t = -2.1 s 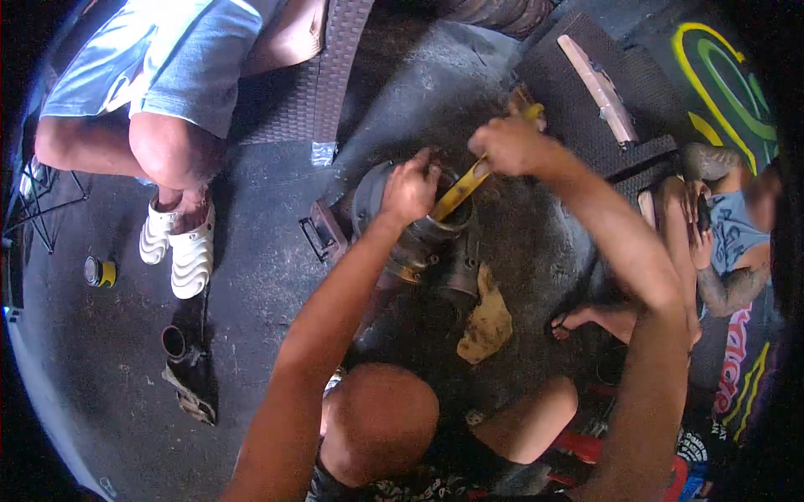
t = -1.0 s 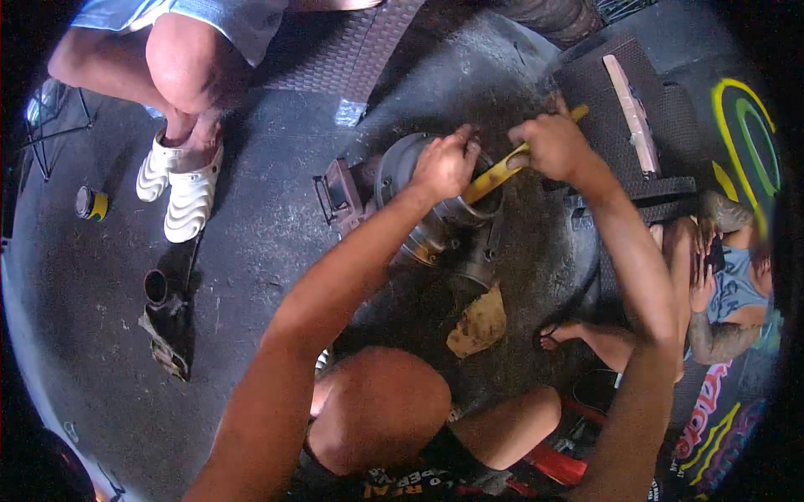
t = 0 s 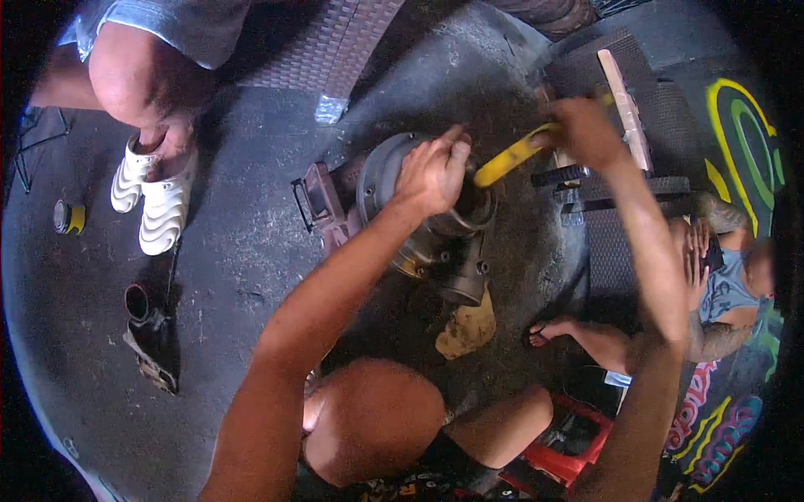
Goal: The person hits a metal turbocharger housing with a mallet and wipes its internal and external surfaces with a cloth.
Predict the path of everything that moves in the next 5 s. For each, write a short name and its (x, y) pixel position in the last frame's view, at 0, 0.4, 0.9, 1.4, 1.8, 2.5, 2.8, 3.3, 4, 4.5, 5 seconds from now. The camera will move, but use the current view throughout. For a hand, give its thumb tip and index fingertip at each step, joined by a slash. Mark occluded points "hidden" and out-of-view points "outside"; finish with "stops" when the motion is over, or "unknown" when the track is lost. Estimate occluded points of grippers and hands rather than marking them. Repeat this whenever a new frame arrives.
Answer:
yellow long-handled tool: (538, 141) (540, 144) (533, 145) (526, 158) (529, 161) (540, 159) (530, 167) (558, 157) (552, 176) (570, 192) (556, 185)
left hand: (460, 144)/(454, 133) (457, 144)/(456, 130) (460, 144)/(455, 129) (464, 149)/(459, 135) (466, 151)/(462, 131) (462, 152)/(458, 134) (463, 153)/(459, 131) (466, 152)/(465, 130) (473, 150)/(472, 129) (488, 154)/(475, 135) (479, 151)/(470, 133)
right hand: (539, 149)/(543, 128) (537, 145)/(542, 118) (534, 141)/(540, 122) (527, 159)/(536, 132) (533, 156)/(541, 131) (538, 158)/(543, 142) (537, 162)/(549, 145) (555, 160)/(567, 150) (577, 175)/(568, 162) (579, 184)/(583, 167) (551, 185)/(574, 179)

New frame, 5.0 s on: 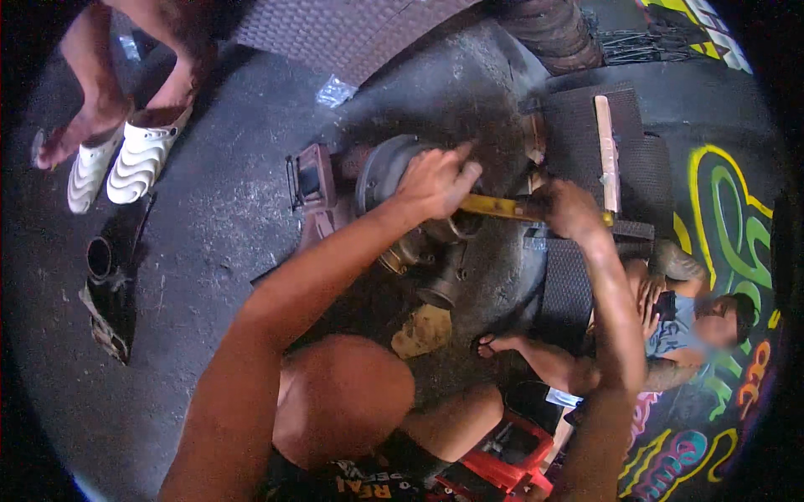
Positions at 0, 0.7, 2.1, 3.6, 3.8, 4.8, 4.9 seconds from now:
yellow long-handled tool: (534, 211) (493, 257) (508, 145) (517, 164) (508, 141) (493, 138) (497, 160)
left hand: (476, 167)/(467, 148) (401, 288)/(428, 252) (567, 100)/(527, 108) (565, 132)/(540, 131) (571, 100)/(541, 100) (553, 93)/(516, 96) (547, 123)/(520, 125)
right hand: (531, 210)/(550, 208) (491, 280)/(511, 256) (419, 232)/(465, 208) stops

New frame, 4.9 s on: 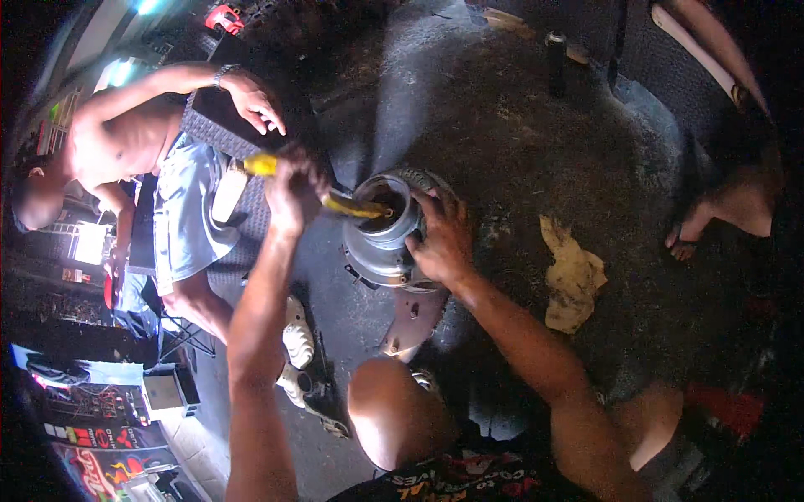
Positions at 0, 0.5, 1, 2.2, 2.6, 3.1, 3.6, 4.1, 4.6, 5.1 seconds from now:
yellow long-handled tool: (317, 193) (213, 227) (289, 161) (360, 152) (358, 151) (344, 146) (338, 141) (348, 151) (339, 141) (402, 89)
left hand: (287, 152)/(299, 165) (151, 222)/(168, 218) (301, 144)/(276, 110) (412, 227)/(347, 186) unknown
right hand: (410, 236)/(419, 189) (403, 233)/(409, 190) (309, 167)/(317, 148) (369, 117)/(367, 113) (368, 109)/(368, 106) (366, 98)/(365, 92) (375, 87)/(375, 83) (359, 125)/(354, 114) (364, 95)/(366, 91) (451, 52)/(457, 38)

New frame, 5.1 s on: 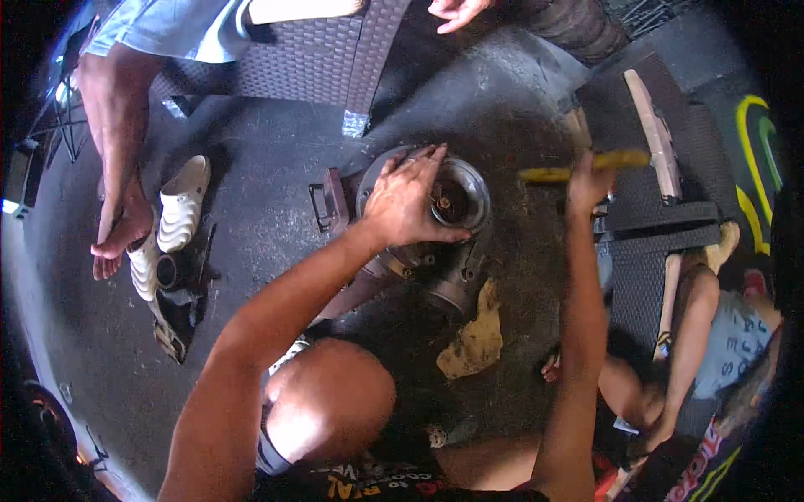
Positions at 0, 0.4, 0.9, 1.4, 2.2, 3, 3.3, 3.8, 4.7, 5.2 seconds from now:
yellow long-handled tool: (583, 167) (452, 340) (402, 358) (402, 358) (402, 358) (402, 358) (402, 358) (402, 358) (402, 358) (403, 371)
dirty yellowish cloth: (474, 338) (474, 338) (528, 307) (457, 191) (478, 195) (449, 193) (443, 189) (424, 175) (519, 321) (487, 342)
left hand: (458, 236)/(439, 144) (455, 219)/(441, 137) (380, 147)/(370, 118) (328, 271)/(308, 237) (354, 283)/(342, 248) (358, 290)/(349, 259) (354, 290)/(347, 254) (358, 292)/(348, 255) (353, 277)/(343, 251) (361, 374)/(362, 364)
right hand: (585, 152)/(596, 151) (463, 315)/(475, 305) (535, 291)/(547, 284) (442, 248)/(439, 206) (494, 234)/(481, 194) (421, 244)/(442, 200) (423, 217)/(422, 187) (438, 201)/(442, 195) (524, 338)/(533, 335) (382, 357)/(393, 355)

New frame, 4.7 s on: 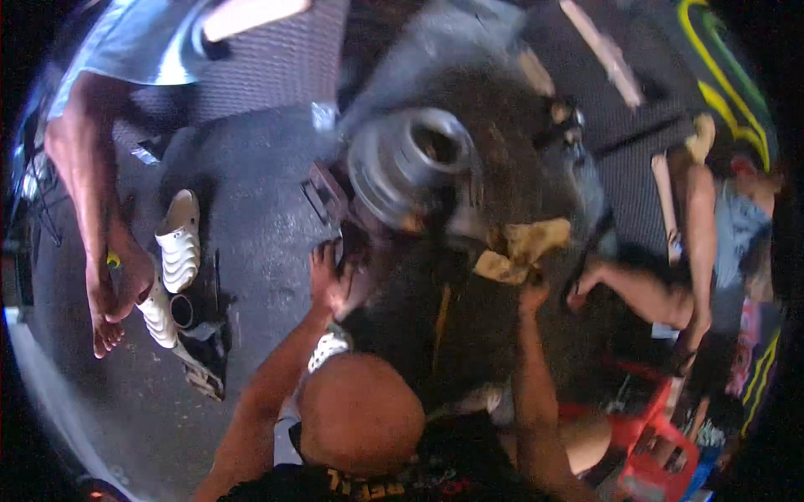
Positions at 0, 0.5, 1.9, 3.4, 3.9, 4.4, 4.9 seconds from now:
yellow long-handled tool: (440, 333) (431, 326) (346, 159) (371, 185) (361, 153) (280, 215) (371, 113)
dirty yellowish cloth: (523, 248) (490, 278) stops
left hand: (353, 257)/(335, 237) (390, 353)/(387, 343) (305, 177)/(302, 171) (303, 205)/(299, 186) (275, 172)/(281, 157) (236, 199)/(241, 180) (313, 126)/(313, 112)
right hand: (532, 267)/(539, 263) (404, 330)/(414, 325) (445, 155)/(460, 143) (428, 153)/(449, 137) (423, 151)/(441, 136) (422, 147)/(446, 131) (425, 154)/(448, 140)

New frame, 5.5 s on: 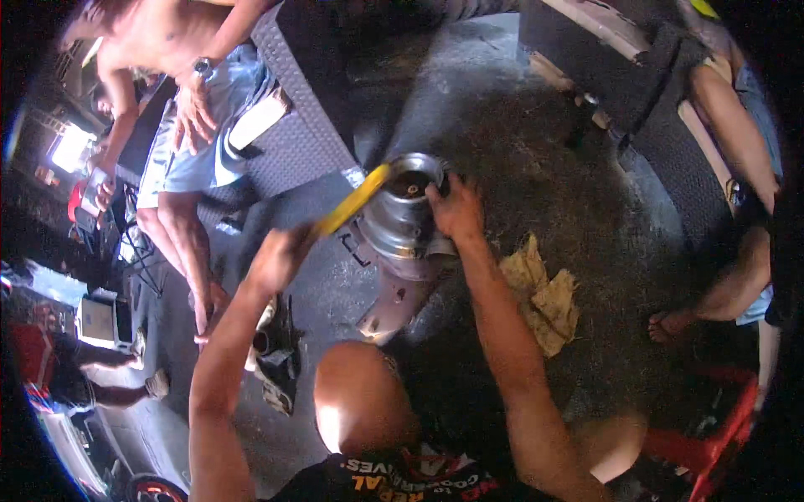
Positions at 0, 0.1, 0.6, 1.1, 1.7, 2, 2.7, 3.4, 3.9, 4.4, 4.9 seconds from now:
yellow long-handled tool: (332, 223) (283, 291) (394, 193) (455, 168) (474, 123) (494, 135) (478, 139) (424, 353) (424, 353) (424, 353) hidden
dirty yellowish cloth: (541, 295) (541, 295) (541, 295) (541, 295) (541, 295) (541, 295) (541, 295) (541, 295) (544, 263) (417, 147) (398, 163)
left hand: (303, 244)/(306, 232) (266, 296)/(265, 286) (413, 235)/(400, 207) (491, 292)/(499, 248) (493, 267)/(492, 233) (490, 260)/(487, 233) (484, 278)/(480, 236) (399, 341)/(397, 320) (385, 328)/(388, 308) (385, 319)/(378, 300) (373, 325)/(367, 313)
right hand: (429, 189)/(456, 174) (422, 190)/(450, 172) (406, 211)/(418, 203) (517, 174)/(526, 166) (495, 122)/(513, 127) (510, 135)/(530, 137) (497, 147)/(517, 149) (515, 327)/(538, 304) (561, 250)/(558, 249) (422, 175)/(435, 175) (436, 185)/(444, 163)

